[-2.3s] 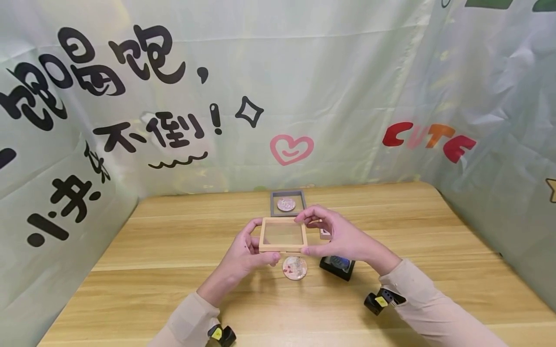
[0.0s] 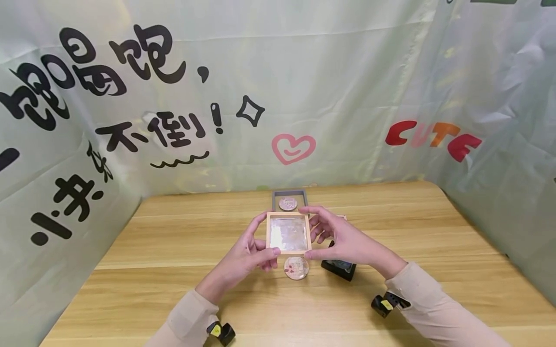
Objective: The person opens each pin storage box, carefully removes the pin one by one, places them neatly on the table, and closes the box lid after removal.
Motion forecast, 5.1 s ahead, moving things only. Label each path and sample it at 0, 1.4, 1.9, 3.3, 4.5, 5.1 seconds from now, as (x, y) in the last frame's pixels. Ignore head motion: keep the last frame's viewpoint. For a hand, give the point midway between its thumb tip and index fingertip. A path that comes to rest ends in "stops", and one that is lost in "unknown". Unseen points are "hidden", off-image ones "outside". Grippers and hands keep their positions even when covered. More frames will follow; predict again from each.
beige frame display box: (288, 233) (293, 232) (294, 232) (309, 223) (349, 208) (362, 207)
left hand: (280, 230) (286, 229) (286, 228) (291, 234) (288, 242) (290, 245)
right hand: (306, 233) (297, 233) (295, 233) (311, 224) (350, 209) (365, 206)

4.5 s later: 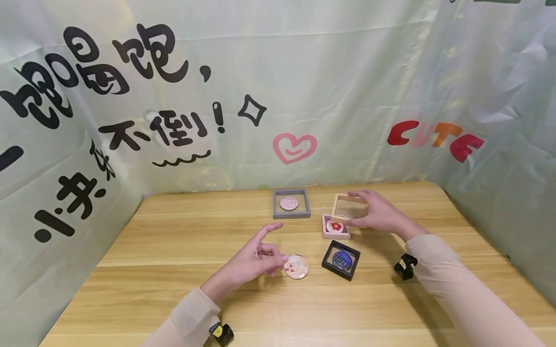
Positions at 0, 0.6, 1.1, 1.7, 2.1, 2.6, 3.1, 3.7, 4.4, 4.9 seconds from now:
beige frame display box: (350, 208) (363, 207) (373, 209) stops
left hand: (289, 242) (291, 244) (291, 245) (294, 247) (292, 247) (293, 248) (295, 250) (298, 249) (305, 249) (311, 247)
right hand: (351, 209) (366, 206) (378, 205) (379, 208) (377, 209) (375, 211) (373, 210) (367, 210) (357, 221) (349, 239)

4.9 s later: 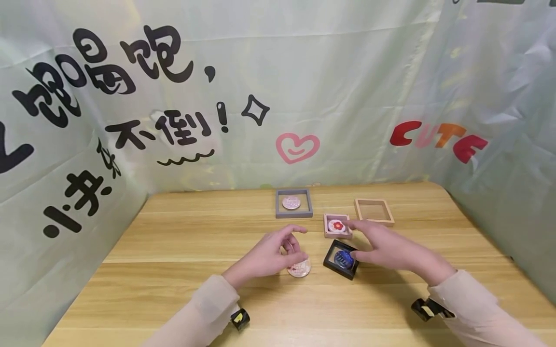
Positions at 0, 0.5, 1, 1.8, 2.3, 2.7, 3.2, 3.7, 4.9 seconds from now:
black frame display box: (342, 259) (342, 259) (342, 259) (343, 259) (343, 259) (343, 258) (340, 256) (335, 252) (324, 252)
round blue pin: (344, 259) (344, 259) (344, 259) (345, 258) (345, 258) (344, 258) (341, 256) (336, 253) (326, 253)
left hand: (313, 246) (322, 245) (330, 248) (336, 251) (337, 253) (337, 255) (336, 256) (330, 252) (322, 254)
right hand: (351, 238) (346, 252) (339, 257) (339, 259) (341, 259) (341, 259) (337, 256) (334, 253) (324, 252)

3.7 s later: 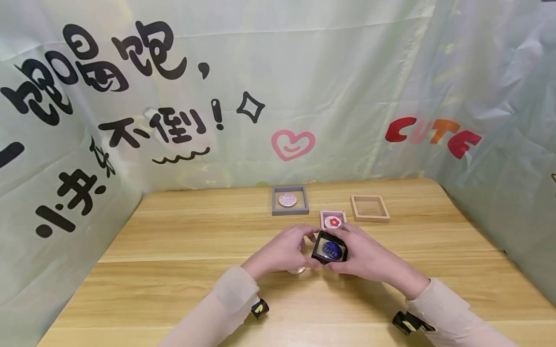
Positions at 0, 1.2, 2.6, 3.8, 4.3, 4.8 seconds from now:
black frame display box: (331, 249) (320, 248) (309, 243) stops
round blue pin: (332, 250) (322, 249) (311, 243) stops
left hand: (326, 249) (318, 250) (306, 247) (303, 248) stops
right hand: (330, 250) (320, 248) (314, 242) (309, 246) stops

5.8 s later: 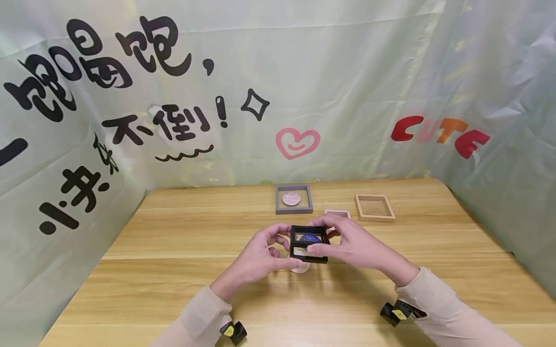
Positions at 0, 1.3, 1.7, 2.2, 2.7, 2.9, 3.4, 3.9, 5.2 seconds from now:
black frame display box: (309, 244) (308, 243) (309, 240) (310, 238) (311, 238) (311, 238) (311, 238) (309, 235) (306, 230)
right hand: (313, 241) (311, 231) (313, 226) (314, 222) (314, 220) (314, 220) (315, 219) (327, 211) (313, 238)

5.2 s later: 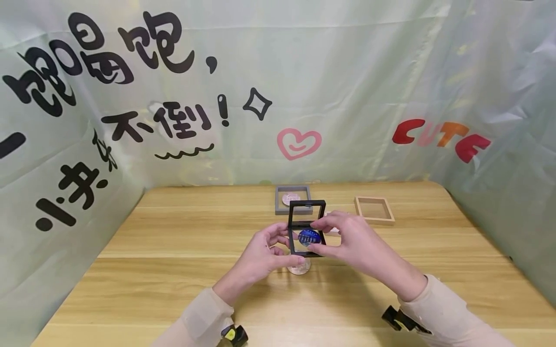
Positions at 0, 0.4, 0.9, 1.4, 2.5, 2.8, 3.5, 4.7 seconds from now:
round blue pin: (309, 237) (311, 238) (310, 237) (311, 237) (317, 238) (319, 237) (324, 235) (330, 241)
right hand: (314, 239) (310, 242) (309, 239) (310, 239) (315, 240) (317, 240) (322, 236) (330, 242)

